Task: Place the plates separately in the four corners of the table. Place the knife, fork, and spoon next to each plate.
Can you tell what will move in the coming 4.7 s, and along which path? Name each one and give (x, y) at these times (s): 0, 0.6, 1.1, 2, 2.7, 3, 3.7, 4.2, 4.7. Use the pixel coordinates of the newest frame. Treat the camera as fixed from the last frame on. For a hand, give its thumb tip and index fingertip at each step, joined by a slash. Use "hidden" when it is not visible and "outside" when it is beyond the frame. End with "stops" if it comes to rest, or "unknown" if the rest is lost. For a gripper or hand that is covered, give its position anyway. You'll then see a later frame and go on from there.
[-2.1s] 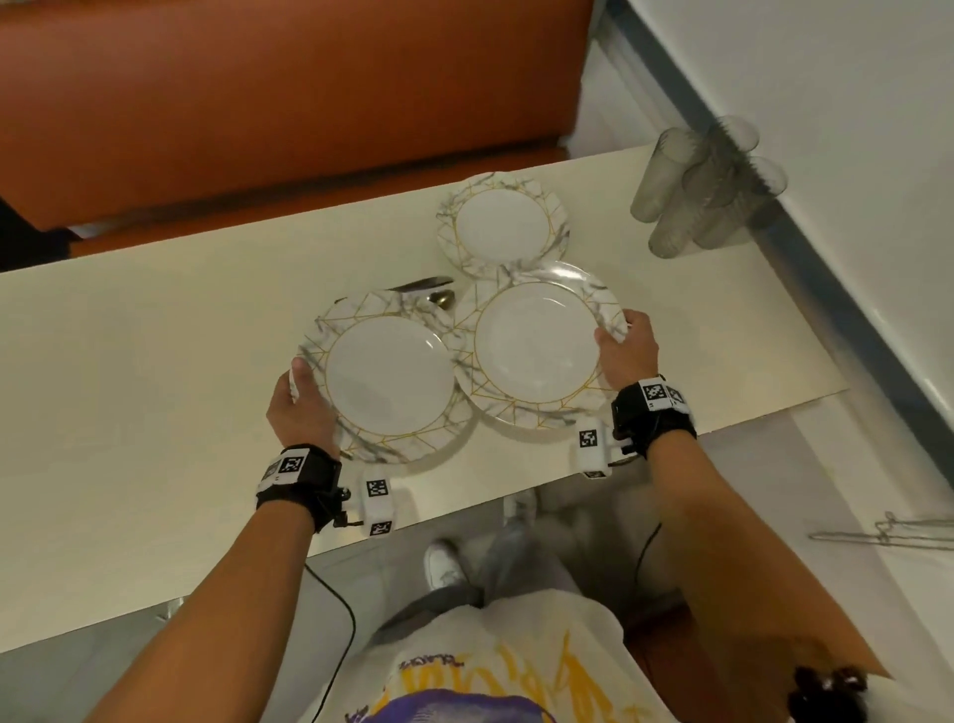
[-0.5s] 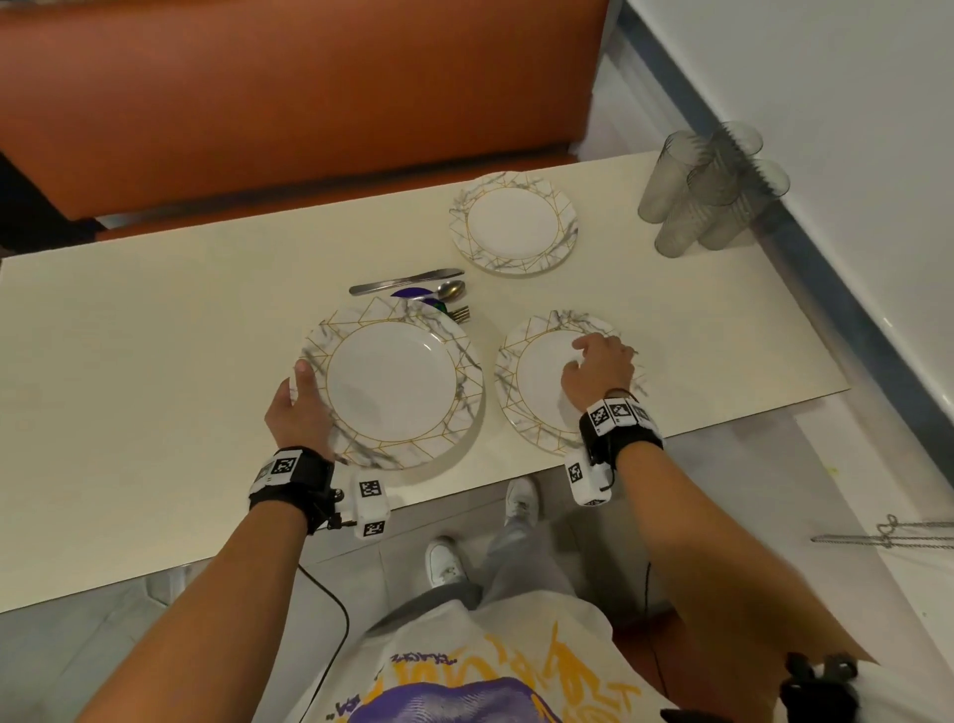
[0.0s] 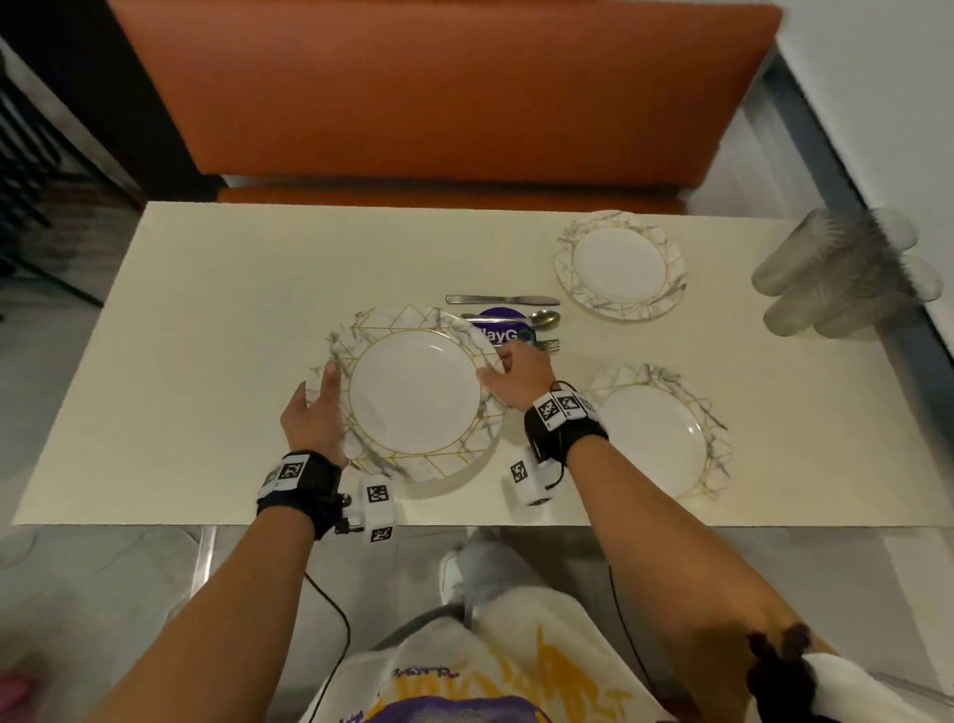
white marble-patterned plate: (413, 391) (419, 251) (399, 268) (383, 258) stops
white marble-patterned plate: hidden (313, 350) (302, 334) (335, 352) (365, 431) (360, 439) stops
left hand: (329, 356)/(317, 377) (221, 334)/(247, 362) (208, 332)/(241, 356) (244, 339)/(268, 348) (303, 417)/(293, 410) (294, 424)/(290, 411) (292, 406)/(287, 395) (413, 320)/(421, 315) (487, 299)/(496, 287)
right hand: (480, 369)/(492, 366) (480, 237)/(487, 232) (452, 260)/(458, 266) (391, 300)/(398, 288) (428, 413)/(440, 392) (423, 421)/(438, 402) (439, 407)/(452, 391) (524, 322)/(517, 320) (532, 297)/(522, 287)

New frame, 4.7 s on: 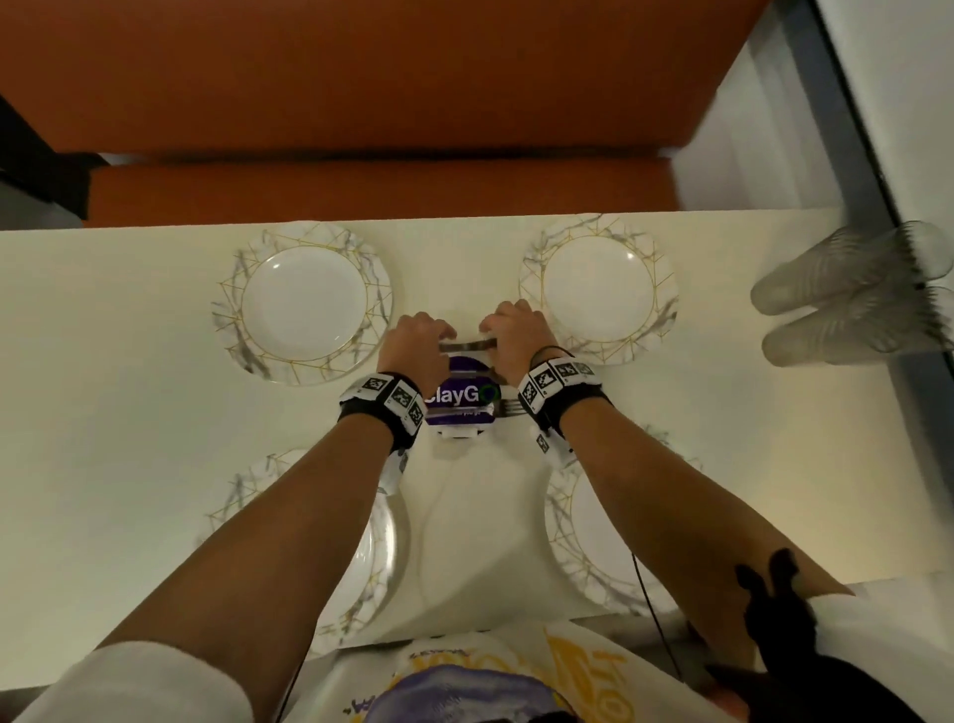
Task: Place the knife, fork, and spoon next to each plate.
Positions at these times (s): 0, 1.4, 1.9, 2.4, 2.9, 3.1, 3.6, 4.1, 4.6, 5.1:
silver table knife: hidden hidden hidden (423, 519) (423, 530) (421, 530) (415, 539) stops
silver table knife: hidden hidden hidden hidden hidden hidden hidden hidden (662, 466) (753, 491)
silver table knife: (468, 344) (431, 294) (402, 393) (337, 479) (326, 492) (327, 491) (338, 492) (426, 482) (619, 458) (660, 448)
left hand: (441, 354)/(451, 333) (425, 321)/(419, 317) (400, 423)/(400, 420) (338, 512)/(337, 488) (329, 517)/(333, 502) (326, 513)/(333, 504) (332, 516)/(342, 501) (416, 506)/(428, 496) (620, 486)/(621, 475) (664, 473)/(662, 462)
right hand: (496, 346)/(484, 329) (484, 271)/(491, 229) (413, 386)/(416, 385) (425, 511)/(426, 526) (425, 523)/(430, 481) (418, 533)/(422, 481) (414, 537)/(417, 481) (448, 483)/(451, 467) (652, 451)/(648, 450) (744, 478)/(735, 479)

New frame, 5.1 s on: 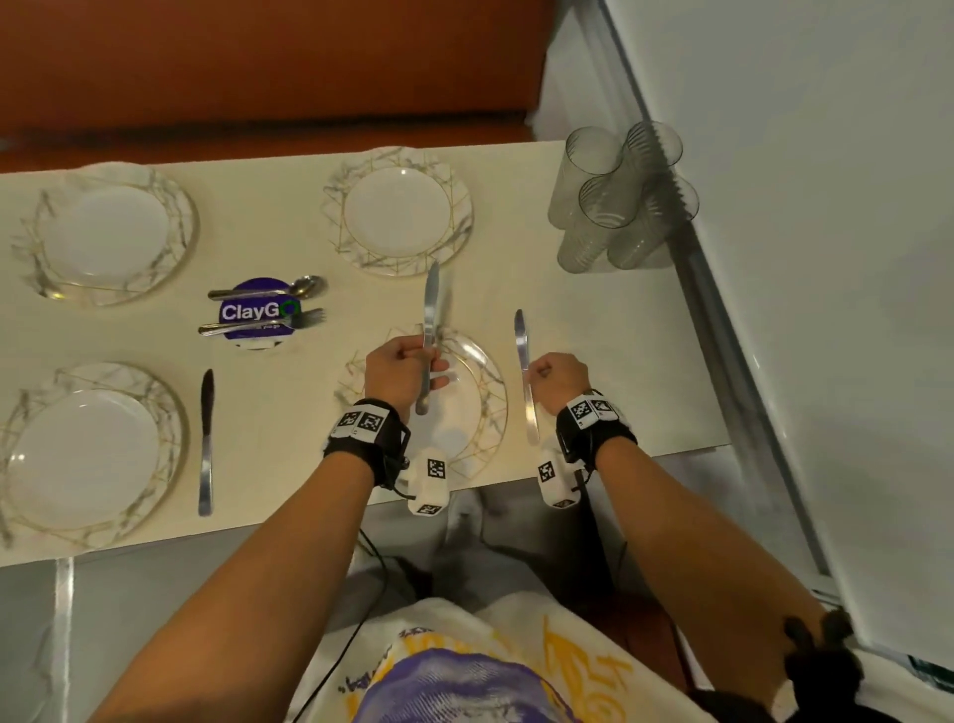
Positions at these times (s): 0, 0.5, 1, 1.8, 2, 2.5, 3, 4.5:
silver table knife: (526, 376) (528, 390) (521, 399) (513, 392) stops
silver table knife: (428, 337) (427, 345) (422, 353) (403, 331) (366, 313) (235, 300) (179, 218) (352, 186)
left hand: (427, 357)/(431, 350) (428, 364)/(430, 355) (421, 373)/(426, 363) (403, 352)/(408, 343) (366, 346)/(371, 331) (212, 359)/(218, 340) (146, 206)/(144, 205) (317, 210)/(308, 206)
right hand: (531, 372)/(528, 376) (538, 377)/(531, 359) (524, 395)/(514, 358) (451, 291)/(447, 281) (383, 263)/(393, 265) (278, 265)/(274, 277) (271, 260)/(265, 250) (372, 236)/(366, 224)

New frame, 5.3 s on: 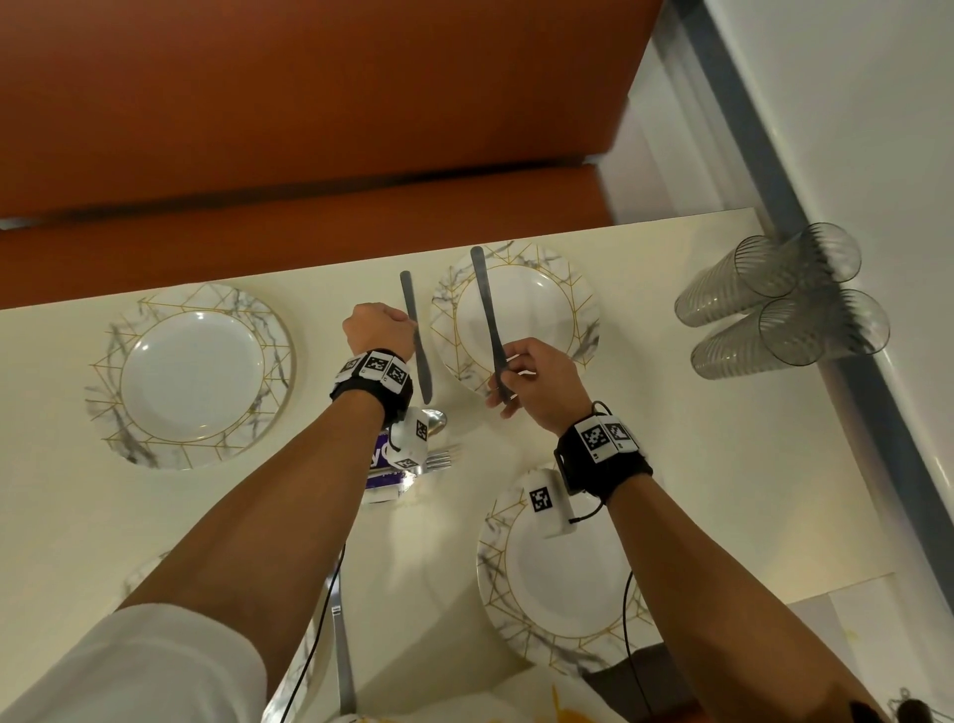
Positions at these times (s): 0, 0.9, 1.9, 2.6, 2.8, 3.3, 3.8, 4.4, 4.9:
silver table knife: (490, 323) (198, 364) (98, 390) (84, 395) stops
silver spoon: (420, 422) (420, 422) (420, 422) (420, 422) (420, 422) (392, 426) (399, 420) (342, 424) (298, 521)
left hand: (412, 328)/(409, 323) (179, 384)/(190, 368) (72, 405)/(73, 403) (44, 381)/(61, 401) (67, 384)/(79, 392) (333, 425)/(334, 422) (385, 422)/(393, 415) (333, 430)/(348, 432) (285, 543)/(292, 536)
right hand: (510, 374)/(503, 360) (213, 441)/(209, 422) (217, 448)/(199, 442) (242, 449)/(224, 441) (272, 445)/(258, 435) (443, 427)/(441, 414) (435, 408)/(437, 418) (348, 386)/(367, 380) (317, 496)/(318, 509)

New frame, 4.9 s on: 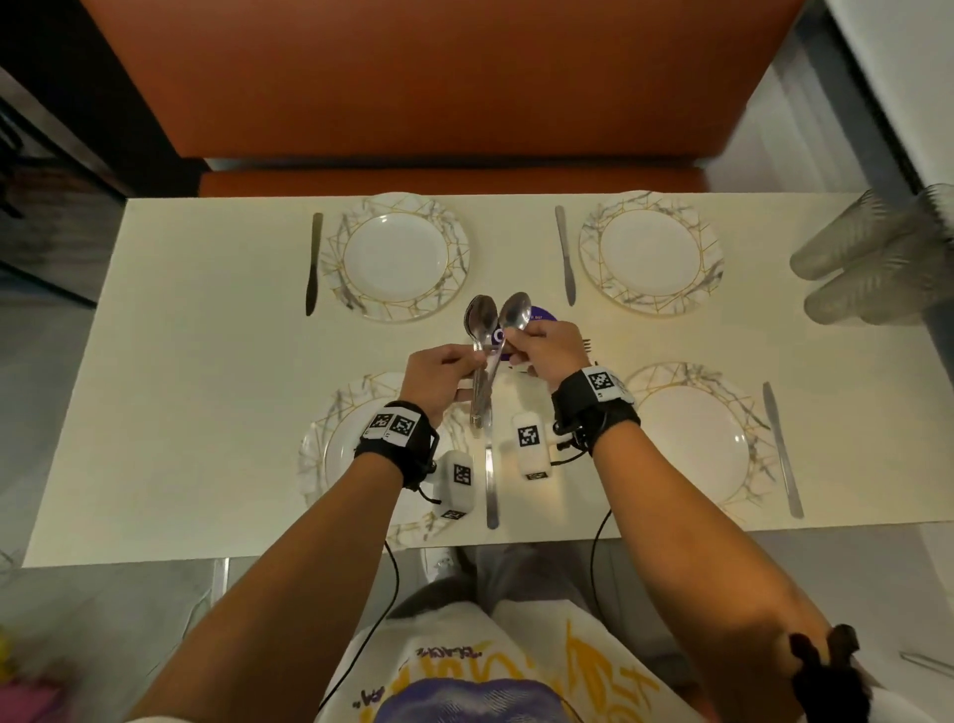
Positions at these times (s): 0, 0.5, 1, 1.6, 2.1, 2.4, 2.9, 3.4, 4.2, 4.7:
silver spoon: (499, 350) (514, 454) (516, 459) (513, 461) (515, 452) stops
silver spoon: hidden hidden hidden hidden hidden (688, 400) (821, 432) (811, 448) (810, 442) (810, 438)
silver spoon: (479, 358) (452, 397) (452, 392) (455, 390) (551, 388) (658, 392) (715, 398) (712, 392) (709, 381) (629, 367)
left hand: (480, 358)/(481, 359) (455, 396)/(457, 400) (454, 393)/(456, 394) (459, 390)/(459, 393) (561, 390)/(558, 393) (682, 401)/(671, 401) (751, 400)/(746, 402) (750, 394)/(740, 397) (745, 384)/(738, 388) (660, 367)/(653, 372)
right hand: (506, 330)/(505, 341) (510, 429)/(519, 435) (505, 440)/(527, 448) (521, 431)/(528, 440) (566, 374)/(566, 374) (682, 382)/(681, 386) (808, 415)/(811, 425) (794, 431)/(803, 442) (786, 368)/(781, 372) (668, 323)/(665, 328)

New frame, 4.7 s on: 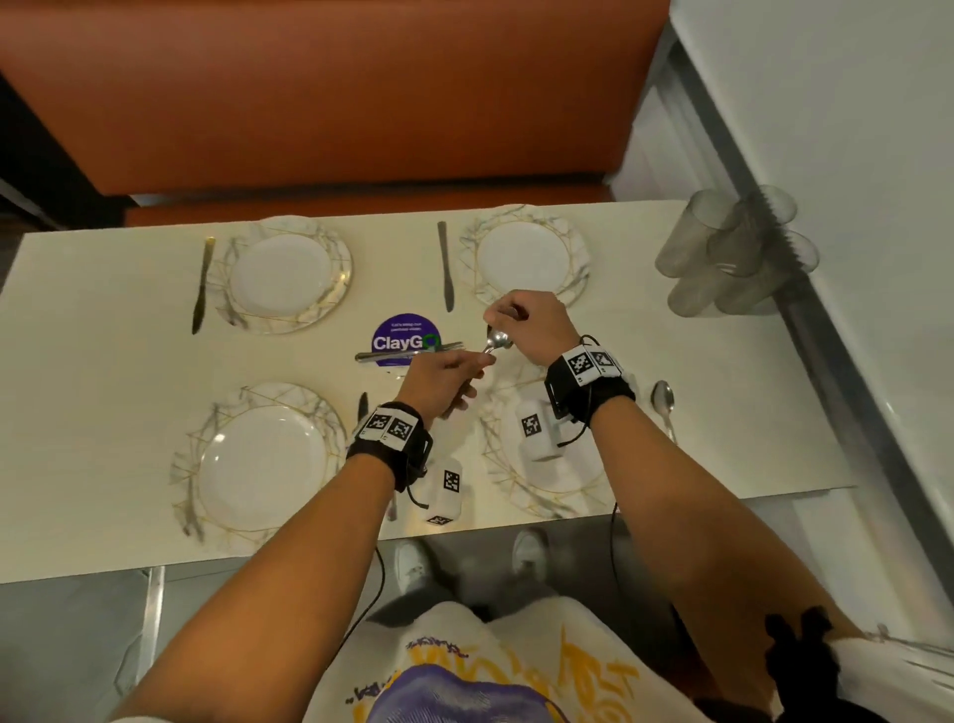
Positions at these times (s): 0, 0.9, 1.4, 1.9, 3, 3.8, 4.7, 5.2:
silver spoon: (477, 362) (413, 243) (455, 244) (466, 238) (364, 222) (152, 266) (168, 277) (147, 247)
left hand: (485, 357)/(487, 364) (418, 261)/(420, 253) (420, 258)/(419, 253) (416, 264)/(414, 271) (354, 231)/(359, 242) (159, 275)/(164, 270) (174, 286)/(174, 289) (179, 252)/(184, 260)
right hand: (492, 316)/(493, 322) (435, 277)/(434, 272) (472, 272)/(473, 273) (480, 265)/(482, 267) (375, 252)/(385, 255) (217, 313)/(202, 310) (264, 313)/(248, 307) (295, 305)/(282, 302)

